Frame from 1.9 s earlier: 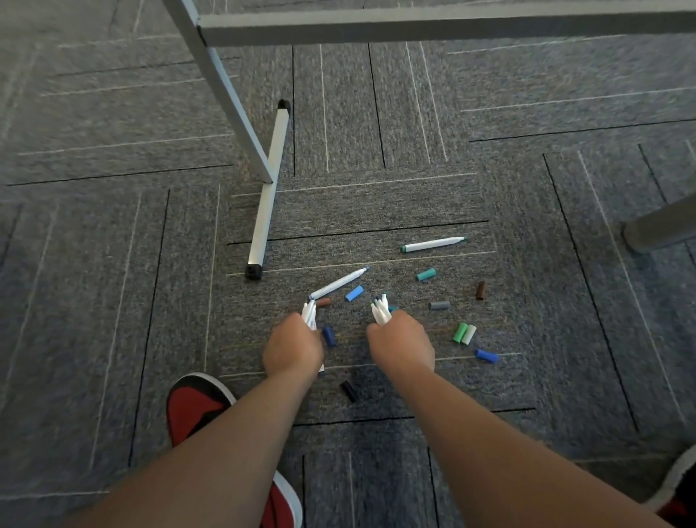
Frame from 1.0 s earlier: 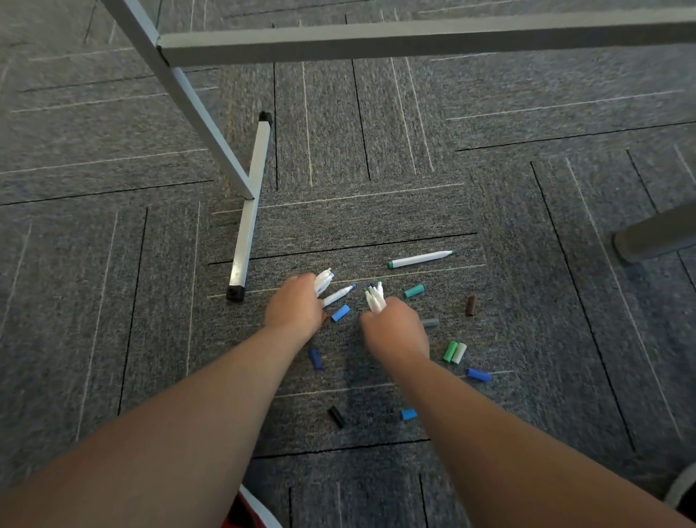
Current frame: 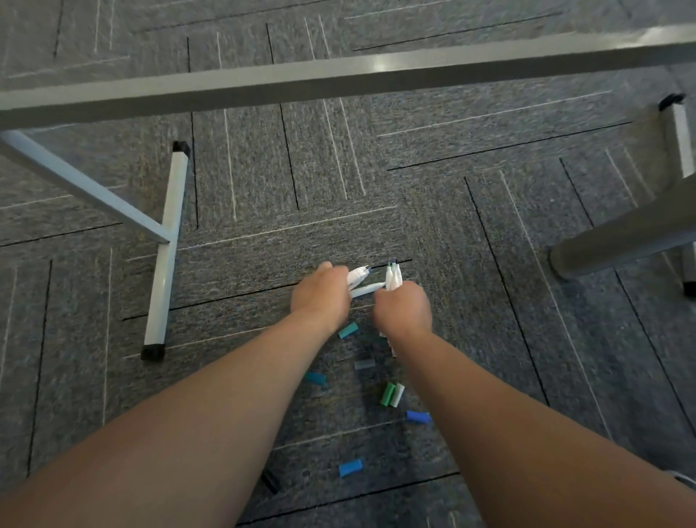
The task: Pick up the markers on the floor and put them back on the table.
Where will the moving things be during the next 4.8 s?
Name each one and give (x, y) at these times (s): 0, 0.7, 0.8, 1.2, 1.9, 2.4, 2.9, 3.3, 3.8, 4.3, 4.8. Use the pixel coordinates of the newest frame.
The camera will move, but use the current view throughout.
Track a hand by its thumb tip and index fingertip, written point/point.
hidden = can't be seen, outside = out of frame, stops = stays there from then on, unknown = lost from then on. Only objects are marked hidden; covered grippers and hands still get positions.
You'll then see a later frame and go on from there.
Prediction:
bunch of white markers: (356, 278) (410, 203) (495, 142) hidden hidden hidden hidden hidden hidden hidden hidden
bunch of white markers: (394, 279) (518, 191) outside hidden hidden hidden hidden hidden hidden hidden hidden
left hand: (344, 290)/(342, 285) (452, 230)/(434, 224) (607, 172)/(548, 175) unknown
right hand: (383, 289)/(386, 296) (495, 209)/(483, 219) (695, 102)/(633, 145) unknown

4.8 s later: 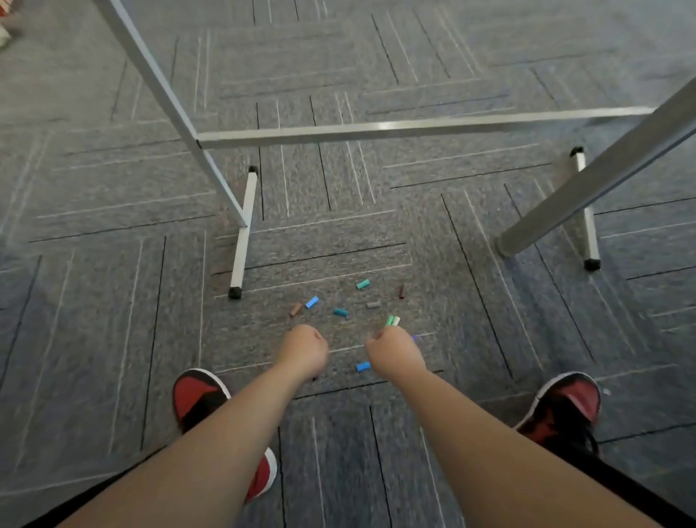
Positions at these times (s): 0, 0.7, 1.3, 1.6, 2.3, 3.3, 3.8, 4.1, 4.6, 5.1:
left hand: (316, 343)/(325, 358) (312, 366)/(312, 363) (289, 334)/(282, 336) (296, 333)/(287, 330) (294, 313)/(293, 305) (311, 305)/(313, 298) (321, 310)/(324, 308) (368, 303)/(364, 305) (382, 321)/(387, 311) (377, 325)/(387, 309)
right hand: (372, 341)/(374, 352) (371, 370)/(364, 355) (361, 348)/(349, 326) (353, 334)/(349, 319) (348, 323)/(345, 307) (389, 309)/(378, 290) (388, 310)/(381, 298) (411, 311)/(410, 304) (411, 332)/(411, 332) (415, 336)/(410, 327)

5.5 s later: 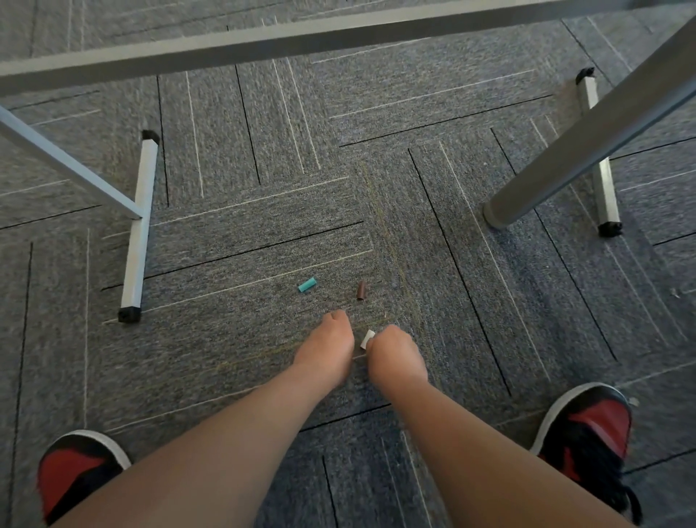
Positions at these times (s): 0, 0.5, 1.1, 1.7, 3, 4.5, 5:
left hand: (332, 349)/(340, 326) (329, 313)/(323, 307) (300, 282)/(300, 272) (309, 292)/(316, 296) unknown
right hand: (383, 347)/(381, 351) (371, 341)/(364, 342) (369, 289)/(364, 298) (375, 298)/(369, 299) unknown

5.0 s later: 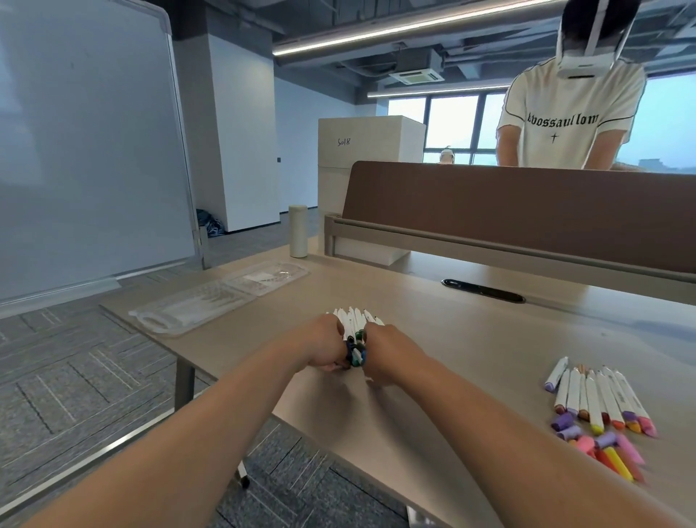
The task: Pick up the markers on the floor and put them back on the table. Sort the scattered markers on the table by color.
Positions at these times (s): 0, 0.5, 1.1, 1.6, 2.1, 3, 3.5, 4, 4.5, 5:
white marker with coral end: hidden hidden hidden hidden hidden outside outside (634, 327) (627, 344) (628, 346)
coral pink marker cap: hidden (582, 444) (582, 444) (582, 444) (582, 444) (569, 367) (563, 332) (547, 313) (548, 325) (551, 329)
left hand: (340, 359)/(346, 348) (355, 354)/(361, 349) (566, 389)/(577, 390) (566, 375)/(564, 384) (578, 383)/(567, 389) (585, 435)/(565, 442) (558, 331)/(560, 325) (542, 318)/(547, 317) (533, 324)/(547, 326) (534, 320)/(542, 322)
right hand: (371, 354)/(369, 340) (395, 372)/(392, 357) (641, 412)/(633, 409) (641, 408)/(648, 420) (644, 402)/(649, 417) (645, 410)/(656, 428) (607, 363)/(590, 362) (574, 348)/(568, 356) (573, 359)/(567, 367) (567, 353)/(559, 364)

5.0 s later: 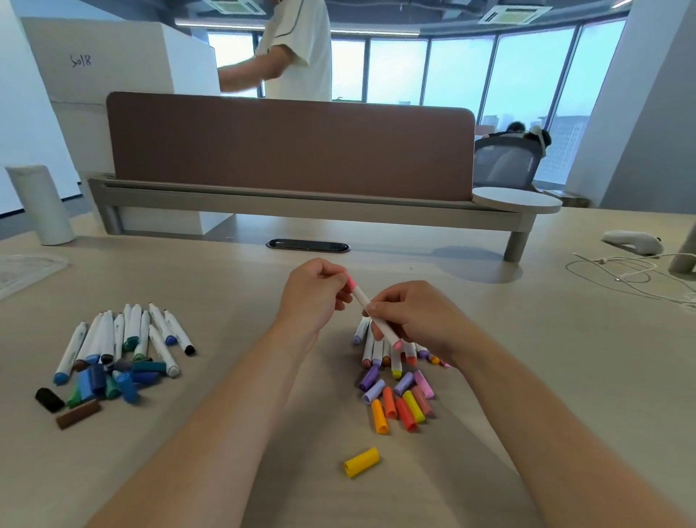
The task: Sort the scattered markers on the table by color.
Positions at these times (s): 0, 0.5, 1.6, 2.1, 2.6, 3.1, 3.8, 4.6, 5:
white marker with coral end: (374, 314) (332, 311) (352, 361) stops
coral pink marker cap: (350, 283) (328, 285) hidden hidden (330, 310) stops
white marker with orange-red end: hidden hidden (408, 343) (401, 339) (419, 339) (423, 347) (415, 340) (396, 367) (395, 356)
orange-red marker cap: (389, 402) (389, 402) (389, 402) (389, 402) hidden hidden (374, 328) (354, 294) (363, 306)
left hand: (339, 274)/(347, 274) (305, 258)/(311, 258) (381, 297)/(386, 305) (391, 316)/(383, 326) (404, 403)/(391, 382) (400, 417)/(382, 388) (382, 348)/(379, 328) (359, 310)/(357, 296) (365, 320)/(365, 306)
right hand: (368, 304)/(363, 317) (335, 305)/(349, 319) (394, 327)/(416, 337) (396, 322)/(412, 335) (418, 335)/(431, 358) (420, 343)/(433, 361) (414, 340)/(418, 356) (389, 357)/(384, 370) (388, 344)/(382, 359)

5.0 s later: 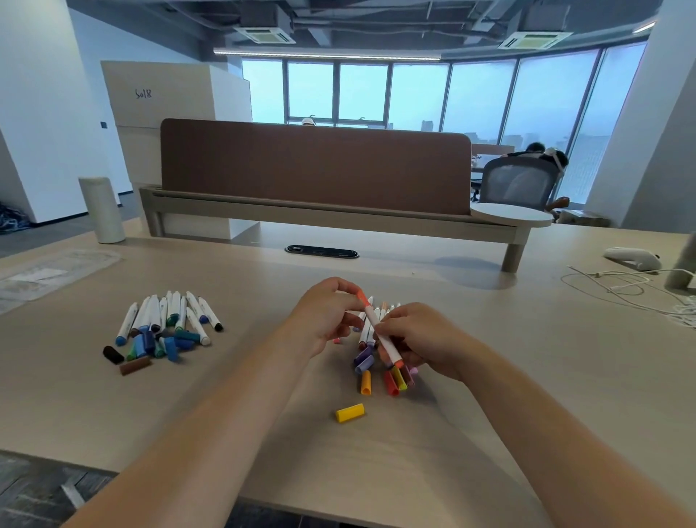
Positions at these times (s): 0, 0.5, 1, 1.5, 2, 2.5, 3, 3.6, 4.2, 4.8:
white marker with orange-red end: (382, 333) (352, 315) (352, 323) stops
orange-red marker cap: (362, 298) (345, 284) (343, 301) (343, 301) (343, 301) hidden hidden hidden hidden hidden
white marker with pink end: hidden hidden hidden (425, 328) (433, 322) (421, 302) (388, 314) (386, 325) (386, 321) (434, 321)
pink marker cap: (409, 364) (409, 364) (409, 364) (409, 364) (410, 366) (382, 323) (357, 286) (357, 291) (362, 293) (424, 301)
left hand: (362, 307)/(362, 296) (326, 278)/(336, 274) (335, 288)/(339, 294) (401, 297)/(405, 302) (417, 351)/(405, 356) (410, 321)/(404, 320) (354, 286)/(359, 289) (347, 289)/(362, 292) (352, 283)/(359, 286) (376, 279)/(384, 276)
right hand: (379, 326)/(374, 340) (350, 308)/(355, 325) (352, 301)/(359, 311) (432, 336)/(441, 339) (440, 336)/(442, 347) (421, 312)/(424, 323) (382, 313)/(380, 319) (377, 322)/(378, 329) (377, 312)/(376, 323) (429, 320)/(436, 332)

